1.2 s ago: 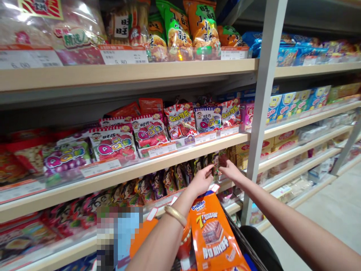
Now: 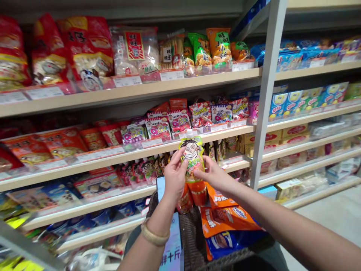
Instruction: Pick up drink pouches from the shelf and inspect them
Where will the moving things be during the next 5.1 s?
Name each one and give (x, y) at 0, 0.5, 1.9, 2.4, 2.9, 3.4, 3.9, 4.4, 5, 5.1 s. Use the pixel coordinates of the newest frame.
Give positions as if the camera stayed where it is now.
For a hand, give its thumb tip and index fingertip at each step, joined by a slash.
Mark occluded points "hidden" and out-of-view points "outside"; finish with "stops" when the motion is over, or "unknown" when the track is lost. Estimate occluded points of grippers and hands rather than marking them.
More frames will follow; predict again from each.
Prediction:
yellow-green cartoon drink pouch: (192, 154) (188, 165) (188, 167) (188, 167) (187, 167) (181, 167) (180, 170) stops
left hand: (189, 160)/(185, 149) (192, 181)/(188, 171) unknown
right hand: (191, 172)/(193, 161) (187, 179)/(191, 174) (189, 183)/(191, 177) (193, 185)/(191, 176) (190, 183)/(193, 176) (185, 187)/(186, 179) (185, 192)/(182, 188) (185, 192)/(180, 187) (185, 193)/(179, 183) (185, 194)/(179, 183)

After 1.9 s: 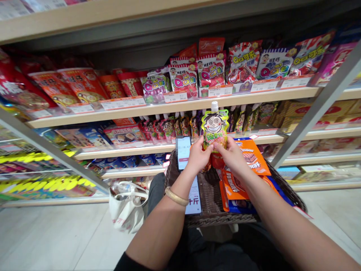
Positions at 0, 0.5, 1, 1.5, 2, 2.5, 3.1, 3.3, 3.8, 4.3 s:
yellow-green cartoon drink pouch: (214, 128) (213, 128) (212, 127) (207, 126) (205, 129) (205, 129) (205, 129) (205, 129) (205, 129) (217, 133)
right hand: (214, 143)/(215, 138) (217, 146)/(215, 138) (215, 143)/(218, 138) (210, 146)/(211, 139) (209, 151)/(205, 147) (209, 151)/(203, 145) (209, 153)/(203, 142) stops

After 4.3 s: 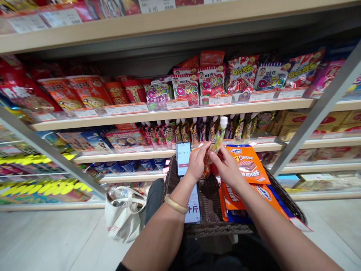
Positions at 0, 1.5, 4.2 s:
yellow-green cartoon drink pouch: (217, 140) (213, 147) (268, 120)
left hand: (206, 146)/(214, 143) (219, 154)/(210, 146) unknown

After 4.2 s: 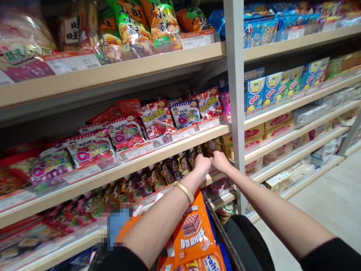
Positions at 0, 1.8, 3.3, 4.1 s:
yellow-green cartoon drink pouch: (212, 148) (209, 156) stops
yellow-green cartoon drink pouch: hidden (117, 198) (130, 204) (118, 219)
right hand: (211, 158)/(209, 155) (121, 221)/(126, 211) (136, 230)/(137, 213) (121, 256)/(123, 222)

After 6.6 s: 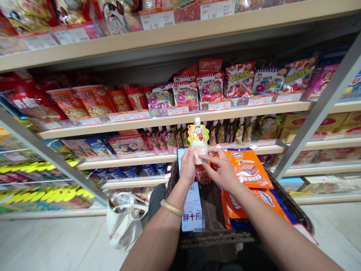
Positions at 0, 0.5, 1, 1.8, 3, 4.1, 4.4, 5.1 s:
yellow-green cartoon drink pouch: (198, 141) (198, 141) (198, 141) (203, 142) (204, 153) (261, 128) (274, 128) (269, 125)
left hand: (192, 148)/(197, 149) (192, 148)/(197, 148) (192, 148)/(198, 148) (198, 150)/(200, 144) (212, 159)/(203, 151) (251, 133)/(255, 120) unknown
right hand: (205, 164)/(199, 157) (205, 164)/(199, 157) (205, 164)/(199, 157) (204, 162)/(206, 145) (217, 158)/(219, 147) (279, 127)/(267, 120) (290, 131)/(279, 122) (277, 131)/(277, 131)

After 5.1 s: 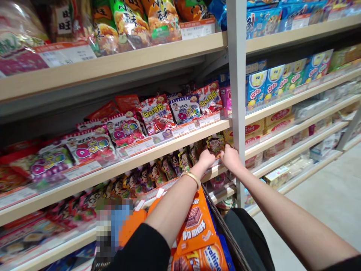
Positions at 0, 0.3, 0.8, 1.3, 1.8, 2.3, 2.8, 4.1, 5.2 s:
yellow-green cartoon drink pouch: (195, 154) (195, 154) (195, 154) (200, 158) (203, 159) (138, 169) (131, 208) (149, 195) (145, 197)
left hand: (215, 157)/(217, 157) (216, 159)/(218, 154) (200, 174)/(198, 160) (202, 169)/(204, 160) (194, 171)/(208, 160) (130, 194)/(135, 171) (115, 223)/(125, 207) (144, 230)/(135, 202) (138, 227)/(132, 202)
right hand: (222, 151)/(223, 149) (223, 158)/(224, 154) (210, 162)/(206, 156) (204, 163)/(201, 158) (209, 160)/(207, 159) (147, 183)/(139, 174) (125, 231)/(132, 222) (144, 222)/(147, 207) (139, 228)/(143, 208)

